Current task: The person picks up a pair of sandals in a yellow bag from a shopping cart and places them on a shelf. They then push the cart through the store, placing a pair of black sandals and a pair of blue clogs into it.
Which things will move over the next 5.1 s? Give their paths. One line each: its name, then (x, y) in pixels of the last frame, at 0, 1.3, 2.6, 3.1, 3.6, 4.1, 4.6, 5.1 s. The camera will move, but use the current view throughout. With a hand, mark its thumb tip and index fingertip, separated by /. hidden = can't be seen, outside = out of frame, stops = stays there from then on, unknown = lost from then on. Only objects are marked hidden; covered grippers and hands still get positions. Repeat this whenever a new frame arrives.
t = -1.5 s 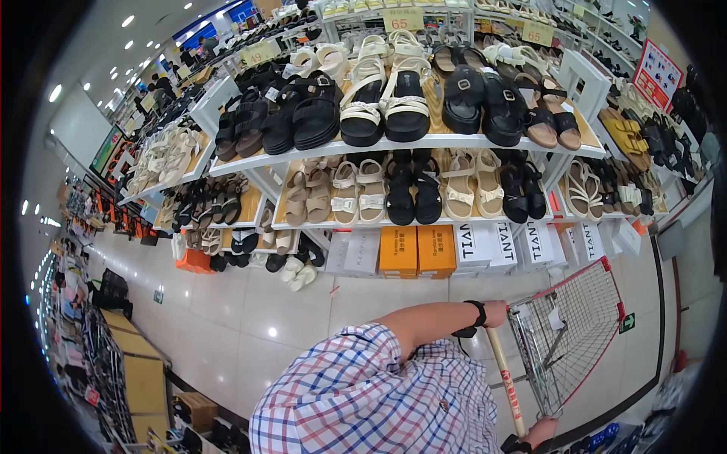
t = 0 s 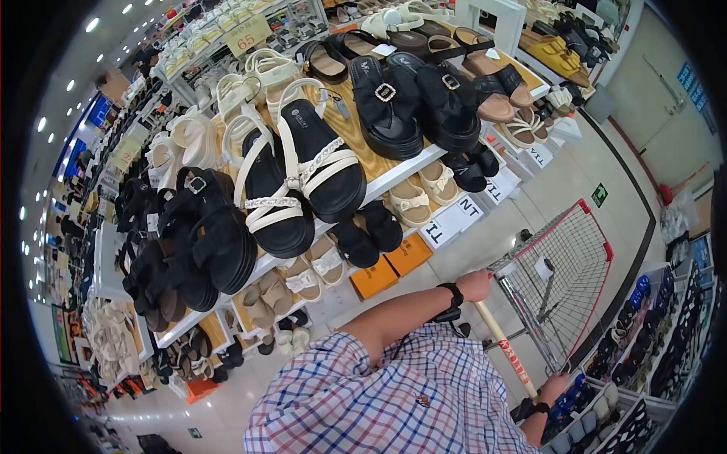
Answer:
metal shopping cart with red trim: (545, 293) (594, 301) (638, 301) (649, 299) (632, 288) (643, 292) (644, 286) (650, 267)
left hand: (481, 285)/(480, 280) (513, 267)/(511, 264) (592, 271)/(592, 268) (606, 269)/(606, 263) (611, 268)/(608, 262) (628, 278)/(626, 273) (629, 272)/(628, 269) (634, 250)/(632, 246)
right hand: (560, 372)/(561, 374) (571, 371)/(568, 373) (629, 354)/(627, 355) (640, 347)/(639, 348) (637, 389)/(635, 388) (640, 390)/(639, 391) (666, 380)/(668, 383) (666, 373)/(664, 377)

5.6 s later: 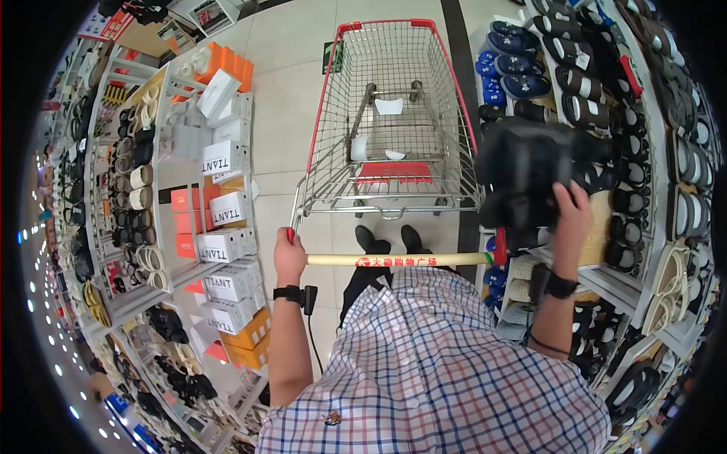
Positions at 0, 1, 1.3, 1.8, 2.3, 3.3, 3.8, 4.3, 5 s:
metal shopping cart with red trim: (390, 131) (363, 138) (343, 187) (317, 241) (301, 345) outside outside outside outside
pair of black strap sandals: (534, 182) (393, 124) stops
left hand: (295, 236)/(290, 233) (287, 236)/(285, 232) (290, 250)/(288, 241) (289, 280)/(283, 273) (266, 347)/(263, 341) outside/(304, 449) outside outside outside
right hand: (558, 187)/(563, 180) (391, 114)/(386, 119) (387, 204)/(386, 212) (412, 290)/(429, 283) (368, 366)/(379, 363) outside outside outside outside

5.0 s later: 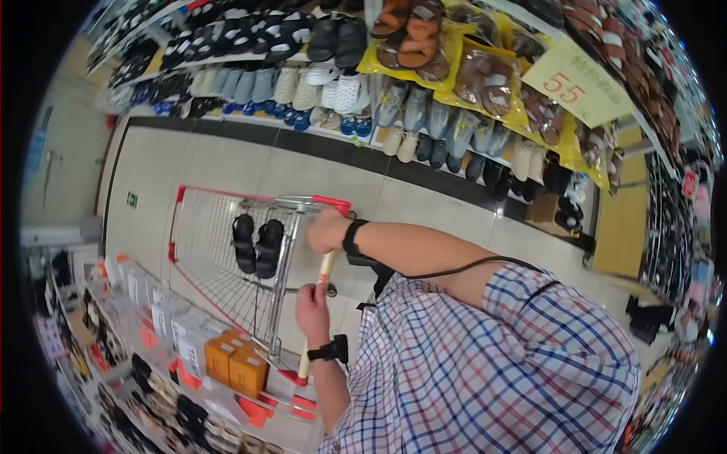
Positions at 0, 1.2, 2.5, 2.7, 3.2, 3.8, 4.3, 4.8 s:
metal shopping cart with red trim: (244, 259) (307, 272) (180, 201) (174, 188) (186, 213) (179, 214) (183, 211) (194, 204)
pair of black strap sandals: (257, 246) (257, 246) (257, 246) (257, 246) (257, 246) (208, 213) (199, 215) (203, 210)
left hand: (319, 285)/(316, 289) (334, 357)/(341, 363) (196, 289)/(195, 291) (176, 274)/(181, 281) (168, 279)/(174, 284) (167, 277)/(171, 281) (168, 277)/(173, 283) (175, 279)/(180, 284)
right hand: (326, 245)/(325, 244) (395, 204)/(407, 203) (212, 151)/(225, 154) (199, 147)/(212, 147) (142, 167)/(142, 170) (191, 193)/(192, 193) (186, 202)/(190, 201) (188, 103)/(191, 103)

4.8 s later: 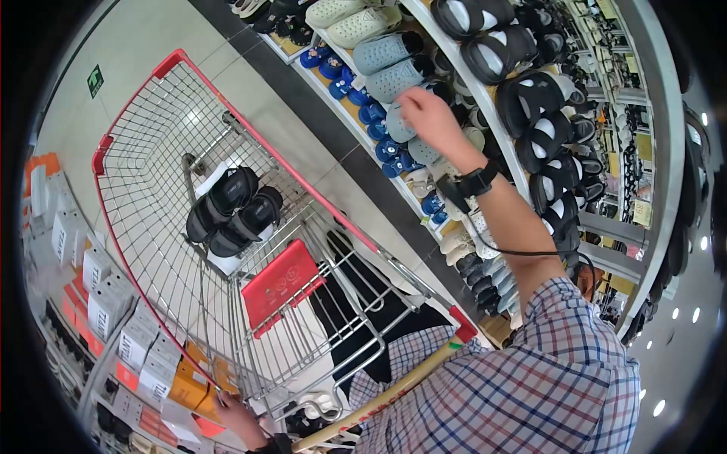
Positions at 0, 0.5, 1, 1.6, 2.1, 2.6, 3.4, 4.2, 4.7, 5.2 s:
metal shopping cart with red trim: (244, 233) (247, 237) (242, 246) (222, 272) (199, 258) (188, 248) (137, 174) (102, 86) (91, 47) hidden
pair of light blue clogs: (416, 131) (417, 130) (379, 122) (99, 225) (162, 170) (114, 197) stops
left hand: (220, 391)/(226, 394) (218, 395)/(223, 396) (222, 393)/(227, 395) (225, 397)/(226, 398) (225, 396)/(224, 395) (212, 392)/(214, 393) (123, 298)/(121, 300) (70, 206)/(71, 193) (59, 123)/(62, 119) unknown
right hand: (400, 102)/(397, 101) (431, 130)/(438, 115) (407, 124)/(409, 118) (122, 168)/(130, 154) (167, 164)/(173, 152) (249, 177)/(249, 145) (251, 115)/(256, 110) (186, 25)/(191, 22) outside unknown

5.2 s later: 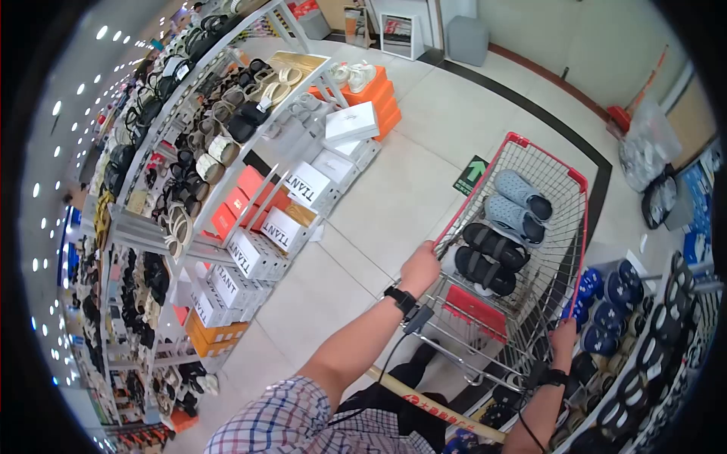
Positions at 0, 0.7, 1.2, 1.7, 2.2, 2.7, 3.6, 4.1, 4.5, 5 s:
metal shopping cart with red trim: (500, 255) (503, 131) (479, 81) (446, 42) (416, 24) (386, 15) (340, 19) (316, 27) (292, 35) (269, 49)
left hand: (431, 258)/(433, 252) (456, 136)/(453, 134) (438, 86)/(435, 87) (416, 52)/(412, 52) (393, 30)/(391, 32) (370, 21)/(369, 24) (324, 22)/(323, 24) (305, 28)/(305, 30) (292, 36)/(291, 40) (273, 46)/(274, 49)
right hand: (556, 327)/(563, 321) (579, 174)/(578, 174) (546, 104)/(547, 101) (505, 51)/(505, 49) (465, 22)/(465, 23) (423, 7)/(424, 8) (377, 9)/(378, 9) (347, 13)/(346, 13) (316, 20)/(315, 20) (281, 35)/(281, 35)

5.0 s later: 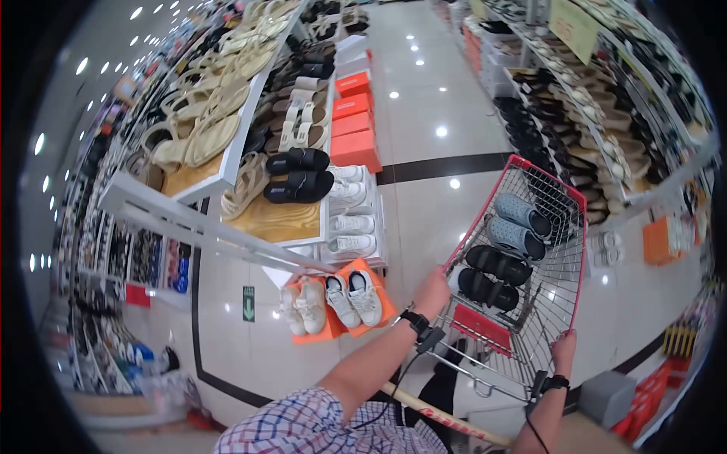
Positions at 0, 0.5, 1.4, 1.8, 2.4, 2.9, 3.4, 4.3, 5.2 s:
metal shopping cart with red trim: (505, 276) (497, 209) (468, 94) (454, 65) (433, 34) (419, 18) (407, 7) outside outside
left hand: (443, 276)/(443, 273) (442, 221)/(442, 219) (430, 98)/(427, 103) (419, 66)/(419, 71) (405, 35)/(404, 40) (395, 18)/(394, 21) (385, 8)/(385, 11) outside outside
right hand: (564, 335)/(564, 335) (572, 242)/(571, 243) (534, 110)/(533, 110) (512, 79)/(513, 79) (480, 38)/(481, 40) (461, 23)/(462, 23) (445, 10)/(446, 11) outside outside

